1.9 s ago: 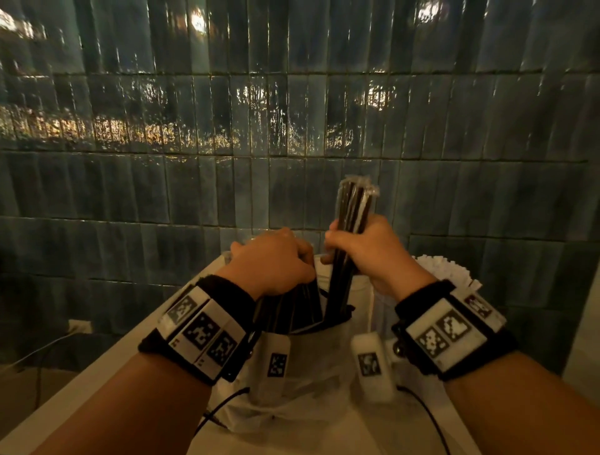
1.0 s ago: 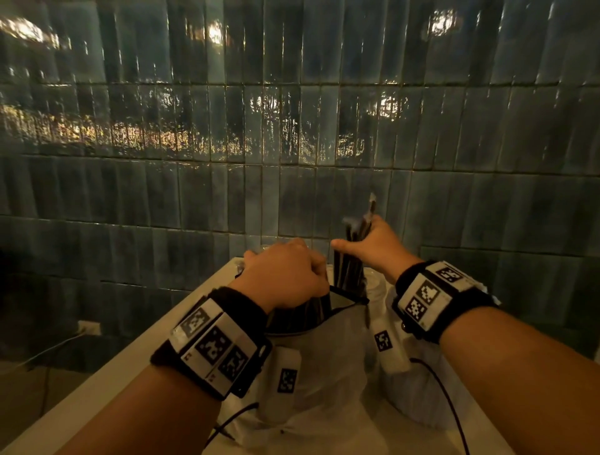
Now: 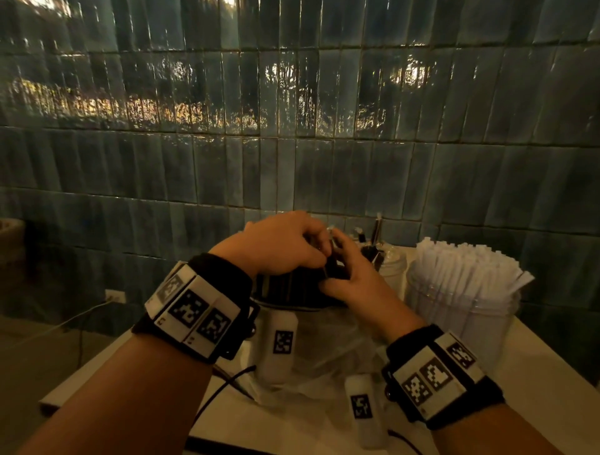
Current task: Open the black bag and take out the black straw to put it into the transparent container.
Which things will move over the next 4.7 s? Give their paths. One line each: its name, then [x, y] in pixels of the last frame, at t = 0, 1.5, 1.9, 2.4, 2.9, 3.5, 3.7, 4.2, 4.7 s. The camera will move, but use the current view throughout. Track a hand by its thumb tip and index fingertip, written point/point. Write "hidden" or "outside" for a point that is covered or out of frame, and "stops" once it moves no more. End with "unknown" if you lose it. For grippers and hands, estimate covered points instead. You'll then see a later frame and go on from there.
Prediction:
bunch of wrapped black straws: hidden [334, 266] [335, 274] [345, 259] [367, 192] [366, 207] [361, 216] hidden hidden
left hand: [326, 260]/[332, 255] [324, 252]/[324, 236] [321, 249]/[317, 247] [327, 254]/[331, 241] [331, 257]/[333, 246] [329, 257]/[333, 248] [327, 256]/[331, 247] [327, 256]/[331, 247] [325, 253]/[330, 242]
right hand: [316, 285]/[328, 226] [317, 275]/[313, 258] [316, 290]/[318, 281] [325, 264]/[325, 252] [348, 174]/[351, 174] [350, 194]/[356, 193] [340, 209]/[354, 200] [338, 207]/[346, 182] [318, 262]/[309, 228]

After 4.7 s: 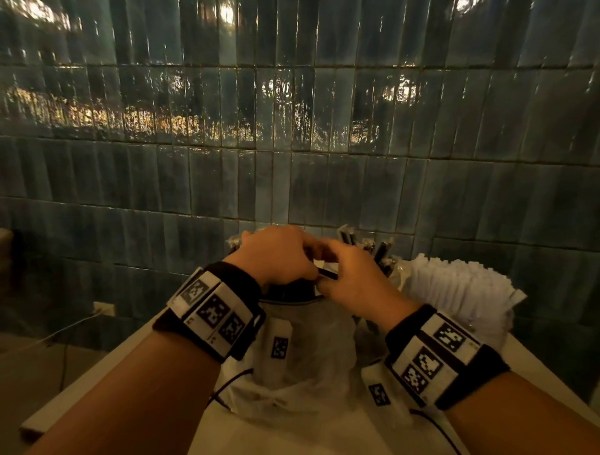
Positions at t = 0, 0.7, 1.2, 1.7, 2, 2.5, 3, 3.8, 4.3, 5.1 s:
bunch of wrapped black straws: hidden hidden [317, 285] [324, 289] [325, 292] [327, 294] [328, 299] [386, 172] [357, 245] hidden
left hand: [320, 271]/[325, 259] [323, 274]/[328, 238] [318, 274]/[324, 243] [313, 272]/[316, 257] [307, 272]/[314, 262] [312, 273]/[318, 259] [312, 271]/[306, 270] [320, 272]/[314, 270] [319, 272]/[311, 272] [315, 274]/[313, 266]
right hand: [313, 279]/[304, 244] [294, 300]/[298, 250] [303, 291]/[304, 265] [304, 298]/[303, 277] [301, 304]/[302, 286] [302, 311]/[302, 291] [308, 322]/[311, 300] [362, 162]/[371, 155] [334, 232]/[354, 215] [313, 231]/[320, 205]

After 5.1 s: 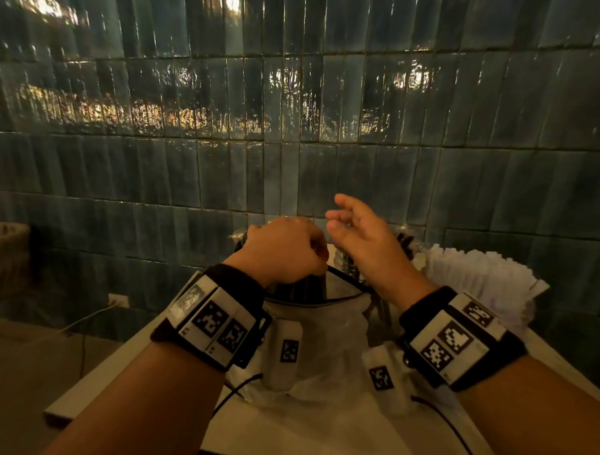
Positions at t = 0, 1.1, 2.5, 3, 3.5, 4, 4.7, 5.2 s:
bunch of wrapped black straws: hidden [337, 276] [353, 281] [379, 200] [382, 220] [385, 234] hidden hidden
left hand: [328, 264]/[325, 256] [332, 257]/[335, 219] [328, 259]/[328, 260] [336, 259]/[330, 254] [335, 262]/[333, 262] stops
right hand: [326, 221]/[332, 194] [314, 283]/[319, 254] [329, 297]/[329, 285] [360, 194]/[360, 184] [362, 211]/[378, 185] [380, 173]/[408, 143] [337, 229]/[349, 195] [318, 280]/[336, 218]

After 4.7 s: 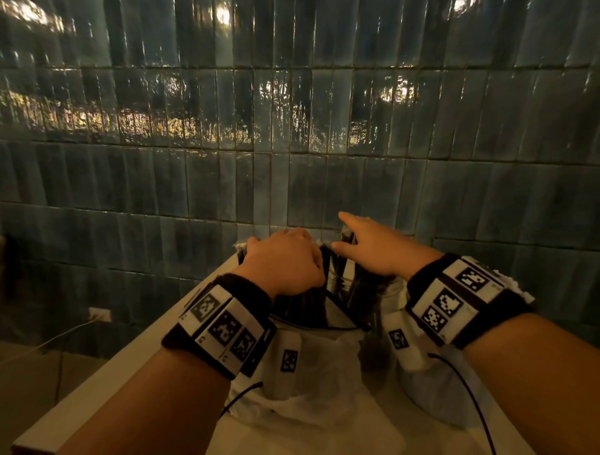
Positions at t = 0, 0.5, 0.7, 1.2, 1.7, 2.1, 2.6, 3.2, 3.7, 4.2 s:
bunch of wrapped black straws: hidden hidden hidden hidden [324, 288] [332, 291] [341, 295] [355, 241] [378, 175] [372, 202]
left hand: [324, 276]/[323, 275] [320, 281]/[320, 278] [318, 283]/[330, 264] [316, 284]/[327, 238] [317, 278]/[325, 233] [317, 277]/[320, 251] [323, 273]/[309, 269] [322, 272]/[315, 269] [325, 274]/[313, 273] [335, 317]/[323, 278]
right hand: [328, 243]/[339, 208] [309, 296]/[326, 231] [298, 307]/[310, 246] [300, 298]/[310, 257] [303, 302]/[309, 272] [305, 307]/[310, 283] [318, 310]/[319, 309] [328, 240]/[335, 244] [355, 149]/[361, 152] [355, 170]/[362, 172]

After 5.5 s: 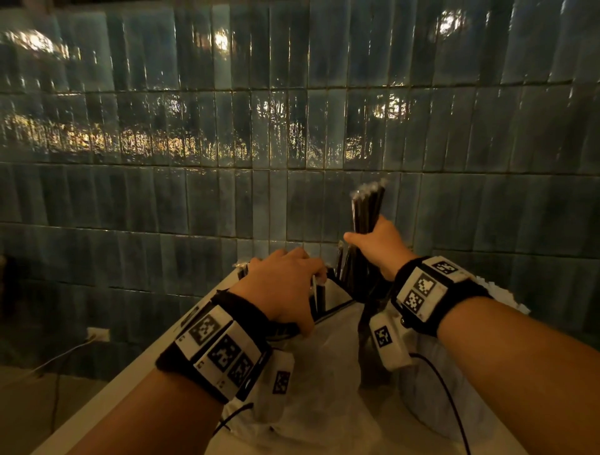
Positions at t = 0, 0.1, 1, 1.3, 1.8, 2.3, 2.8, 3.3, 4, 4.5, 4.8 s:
bunch of wrapped black straws: hidden hidden hidden hidden hidden hidden [319, 312] [325, 311] [333, 313] [348, 287] [360, 233]
left hand: [316, 330]/[328, 280] [316, 330]/[328, 280] [316, 331]/[326, 279] [314, 328]/[324, 282] [321, 328]/[322, 276] [317, 319]/[319, 278] [319, 318]/[323, 264] [326, 293]/[326, 254] [323, 291]/[313, 265] [327, 297]/[315, 290] [329, 296]/[318, 284]
right hand: [343, 231]/[354, 216] [342, 239]/[363, 212] [317, 246]/[326, 209] [321, 270]/[335, 257] [328, 262]/[319, 240] [299, 324]/[310, 282] [300, 332]/[299, 308] [304, 332]/[303, 306] [309, 335]/[307, 317] [324, 288]/[325, 272] [345, 214]/[347, 203]

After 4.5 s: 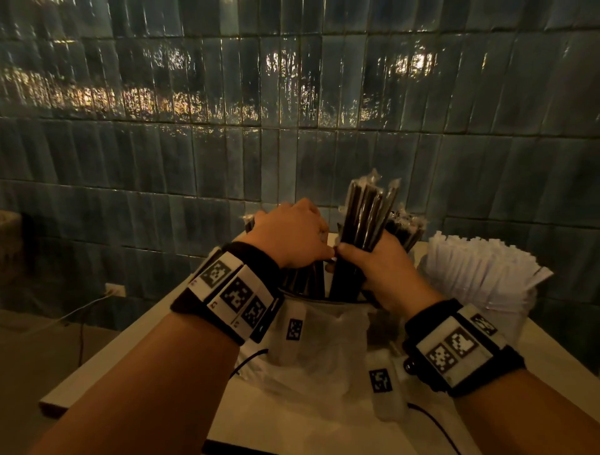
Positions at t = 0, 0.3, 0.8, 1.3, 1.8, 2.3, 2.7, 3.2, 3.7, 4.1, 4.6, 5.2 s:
bunch of wrapped black straws: [360, 244] [378, 185] [370, 191] [365, 238] hidden hidden hidden hidden hidden hidden hidden hidden
bunch of wrapped black straws: hidden hidden hidden hidden hidden hidden hidden [323, 261] [336, 264] [341, 263] [332, 275] [372, 192]
left hand: [337, 254]/[326, 247] [339, 253]/[328, 242] [338, 253]/[326, 247] [339, 255]/[326, 247] [337, 254]/[326, 247] [336, 253]/[324, 251] [339, 260]/[343, 233] [346, 267]/[333, 195] [322, 244]/[322, 230] [321, 241]/[317, 241] [317, 242]/[312, 240] [328, 243]/[322, 240]
right hand: [335, 245]/[337, 229] [362, 167]/[364, 154] [352, 186]/[361, 161] [351, 187]/[376, 142] [344, 202]/[343, 179] [314, 279]/[322, 232] [299, 282]/[314, 232] [305, 275]/[308, 239] [317, 275]/[326, 250] [319, 274]/[328, 246] [308, 300]/[317, 259] [354, 176]/[365, 156]

